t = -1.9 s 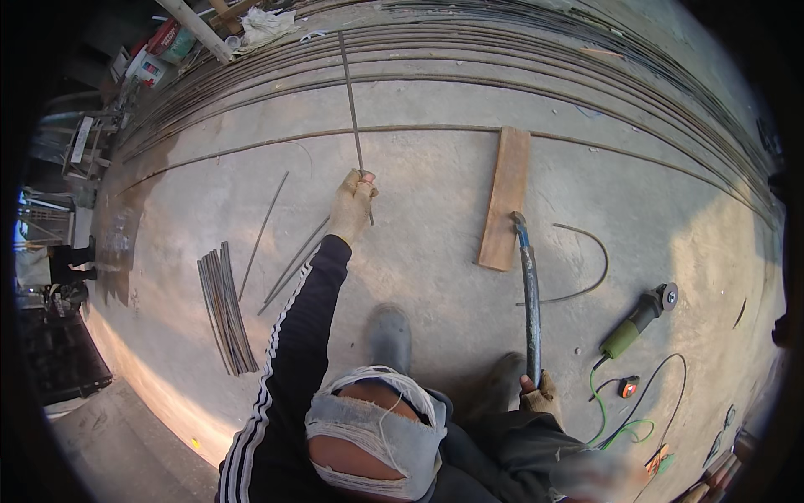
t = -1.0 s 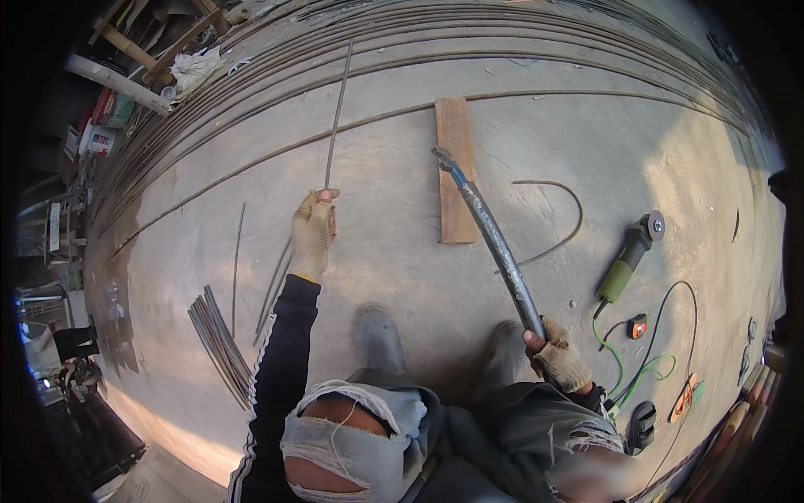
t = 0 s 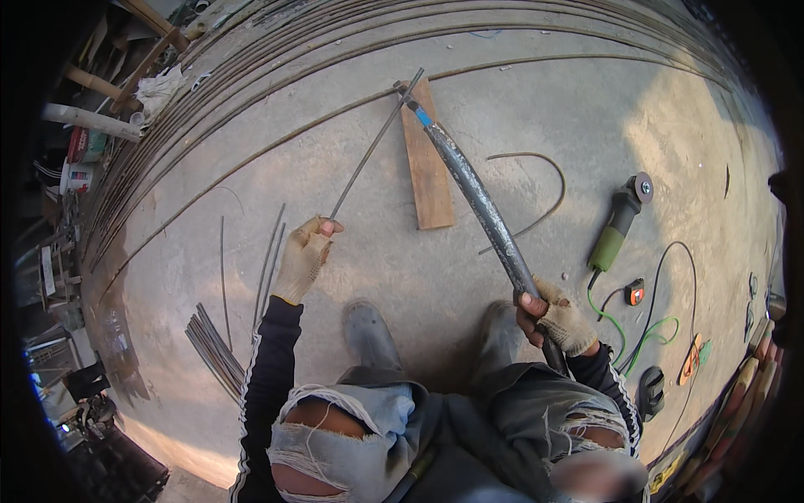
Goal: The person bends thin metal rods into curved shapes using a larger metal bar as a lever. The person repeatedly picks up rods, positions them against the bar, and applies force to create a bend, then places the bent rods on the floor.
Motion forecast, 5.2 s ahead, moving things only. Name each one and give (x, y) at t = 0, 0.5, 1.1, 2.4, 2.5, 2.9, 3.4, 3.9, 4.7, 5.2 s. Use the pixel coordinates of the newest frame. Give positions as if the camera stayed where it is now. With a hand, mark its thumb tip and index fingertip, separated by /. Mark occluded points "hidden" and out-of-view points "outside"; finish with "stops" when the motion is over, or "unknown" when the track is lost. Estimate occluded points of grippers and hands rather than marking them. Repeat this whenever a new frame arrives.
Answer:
long metal bending bar with blue tape: (485, 211) (489, 206) (478, 210) (472, 208) (470, 210) (454, 217) (440, 227) (452, 216) (463, 212) (463, 214)
thin metal rod: (366, 158) (382, 170) (376, 175) (352, 168) (344, 158) (340, 146) (347, 137) (352, 147) (362, 161) (371, 159)
left hand: (332, 223)/(339, 233) (353, 232)/(363, 247) (355, 243)/(364, 258) (332, 231)/(334, 237) (327, 223)/(332, 227) (337, 207)/(339, 209) (342, 199)/(345, 194) (344, 212)/(342, 206) (340, 221)/(335, 213) (358, 222)/(363, 220)
right hand: (522, 292)/(519, 303) (524, 293)/(520, 304) (520, 298)/(512, 309) (502, 284)/(511, 296) (502, 288)/(510, 300) (495, 295)/(502, 305) (486, 302)/(496, 310) (492, 293)/(495, 300) (502, 293)/(505, 302) (499, 293)/(501, 305)

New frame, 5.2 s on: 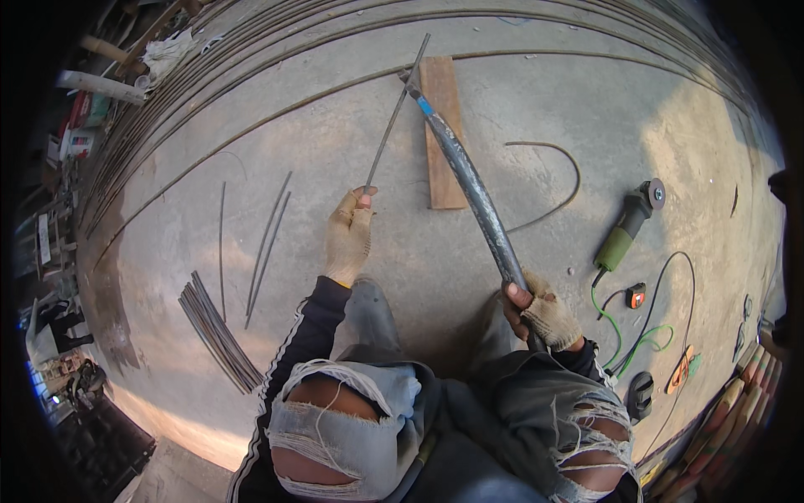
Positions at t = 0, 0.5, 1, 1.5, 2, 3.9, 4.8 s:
thin metal rod: (387, 132) (374, 137) (376, 139) (320, 149) (301, 158) (223, 219) (223, 219)
thin metal rod: (265, 259) (265, 259) (265, 259) (265, 259) (265, 259) (271, 274) (250, 243)
left hand: (367, 196)/(372, 194) (365, 207)/(368, 205) (365, 204)/(367, 202) (317, 173)/(326, 161) (304, 175)/(305, 166) (301, 272)/(297, 268) (274, 242)/(280, 244)

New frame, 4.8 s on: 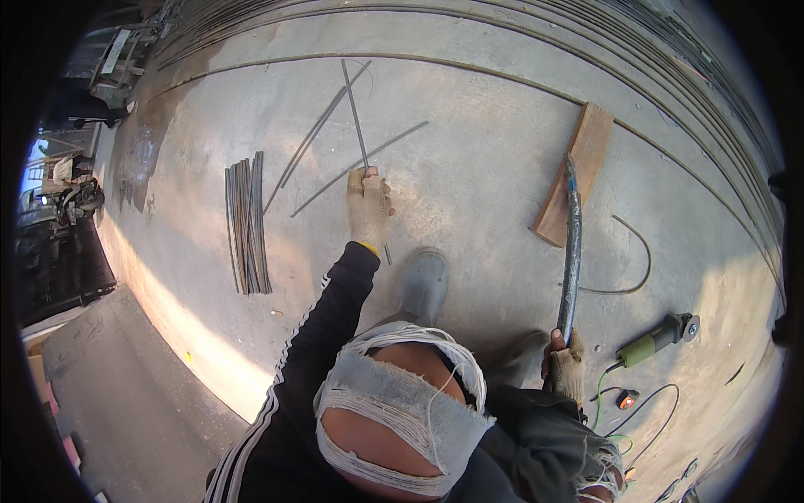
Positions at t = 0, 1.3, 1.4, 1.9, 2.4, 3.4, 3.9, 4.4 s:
long metal bending bar with blue tape: (573, 258) (572, 249) (572, 251) (571, 249) (562, 246) (573, 248) stops
thin metal rod: (366, 161) (541, 146) (544, 146) (542, 151) (530, 145) (537, 140) (531, 132) (537, 123)
left hand: (377, 173)/(380, 177) (491, 178)/(486, 174) (494, 179)/(493, 176) (500, 184)/(498, 177) (490, 187)/(490, 182) (488, 185)/(486, 188) (482, 182)/(488, 187) (488, 164)/(496, 166)
right hand: (554, 328)/(555, 341) (568, 342)/(556, 346) (569, 342)/(556, 347) (568, 338)/(556, 347) (564, 335)/(552, 342) (571, 335)/(557, 343) (574, 328)/(559, 344) (573, 338)/(559, 345)

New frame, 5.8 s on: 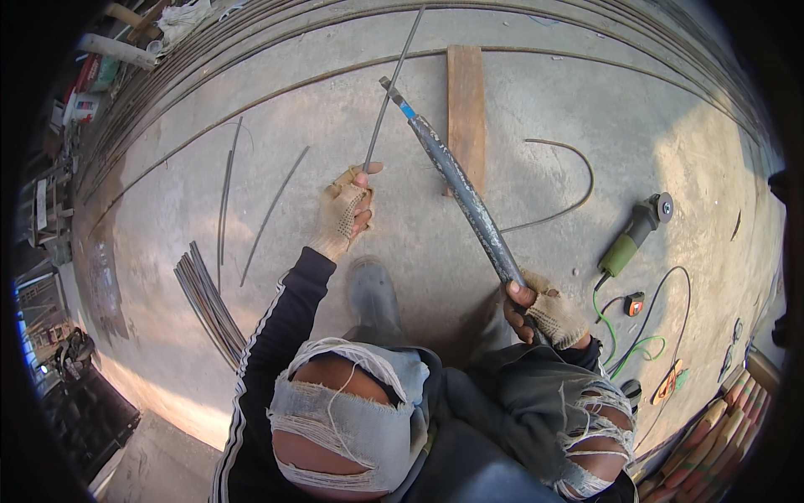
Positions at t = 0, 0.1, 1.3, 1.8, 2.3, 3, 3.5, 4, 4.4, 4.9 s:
long metal bending bar with blue tape: (470, 201) (468, 200) (480, 218) (481, 208) (479, 209) (477, 208) (472, 191) (476, 195) (471, 199) (466, 198)
thin metal rod: (383, 107) (382, 110) (341, 149) (237, 211) (233, 202) stops
thin metal rod: (268, 214) (268, 214) (268, 214) (268, 214) (267, 216) (332, 111) (385, 109) (395, 102) (388, 119) (385, 109)
left hand: (360, 172)/(378, 167) (360, 173)/(378, 169) (335, 187)/(340, 181) (234, 238)/(227, 232) (260, 250)/(255, 248) (322, 172)/(326, 164) (351, 164)/(350, 158) (372, 173)/(381, 167) (364, 175)/(362, 168) (368, 178)/(368, 170)

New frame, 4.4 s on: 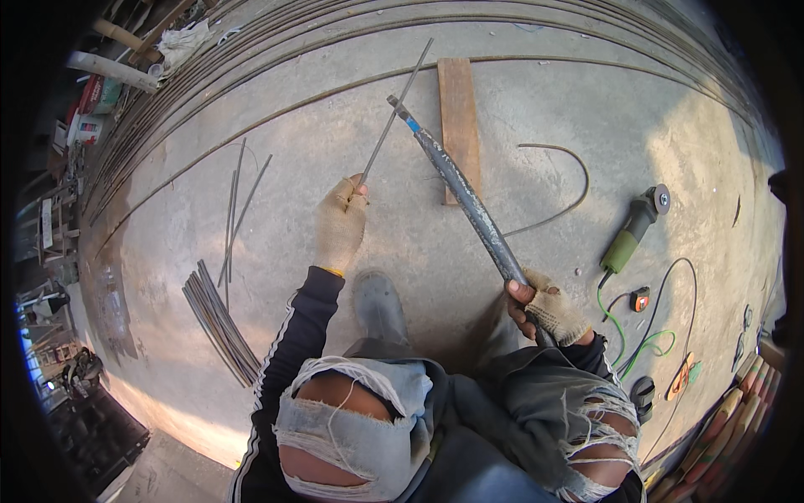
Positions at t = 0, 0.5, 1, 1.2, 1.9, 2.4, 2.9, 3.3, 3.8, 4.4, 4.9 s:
long metal bending bar with blue tape: (469, 204) (463, 203) (458, 207) (456, 206) (457, 203) (488, 204) (527, 170) (504, 146) (481, 140) (490, 150) (486, 163)
thin metal rod: (384, 132) (381, 122) (373, 123) (378, 119) (372, 115) (345, 126) (293, 155) (272, 204) (275, 193) hidden hidden
small bunch of thin metal rods: hidden hidden hidden hidden hidden hidden hidden hidden hidden (269, 213) (237, 205)
left hand: (365, 187)/(363, 181) (368, 189)/(369, 183) (365, 194)/(369, 188) (365, 188)/(374, 185) (366, 181)/(377, 179) (330, 177)/(333, 167) (296, 177)/(292, 165) (269, 234)/(258, 222) (269, 226)/(235, 220) (273, 225)/(261, 223) (245, 209)/(233, 208)
right hand: (511, 280)/(507, 292) (506, 280)/(504, 293) (505, 282)/(503, 293) (507, 285)/(504, 294) (501, 280)/(501, 291) (513, 270)/(527, 281) (531, 196)/(542, 211) (536, 194)/(552, 199) (542, 199)/(557, 198) (541, 198)/(556, 198) (559, 188)/(571, 200)

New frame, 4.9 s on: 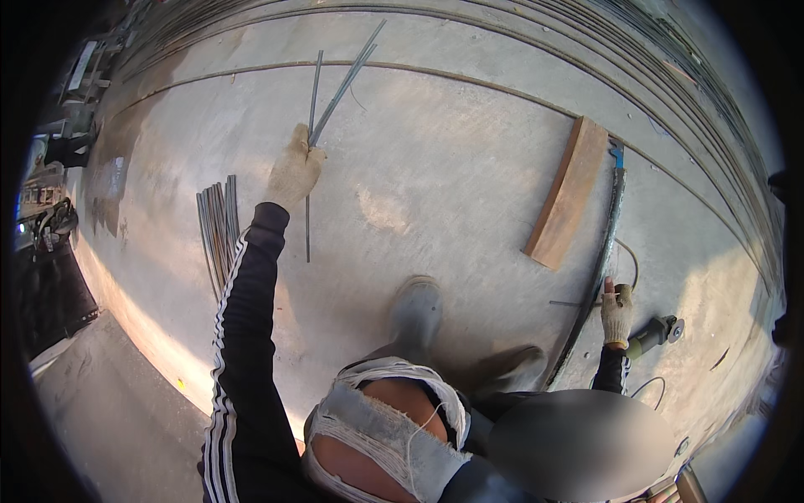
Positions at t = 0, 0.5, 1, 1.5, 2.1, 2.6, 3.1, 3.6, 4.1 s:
small bunch of thin metal rods: (312, 141) (305, 74) (313, 73) (330, 95) (249, 248) stops
left hand: (320, 151)/(305, 142) (333, 37)/(321, 56) (338, 37)/(336, 58) (350, 90)/(351, 110) (262, 258)/(255, 259) (272, 256)/(264, 260) (261, 261)/(249, 265) (263, 266)/(255, 269) (259, 267)/(250, 268)
right hand: (610, 280)/(612, 292) (622, 279)/(615, 290) (609, 288)/(603, 297) (612, 295)/(607, 304) (618, 302)/(615, 315) (616, 310)/(616, 320) (633, 282)/(639, 291) (590, 276)/(604, 274) (536, 305)/(544, 295)

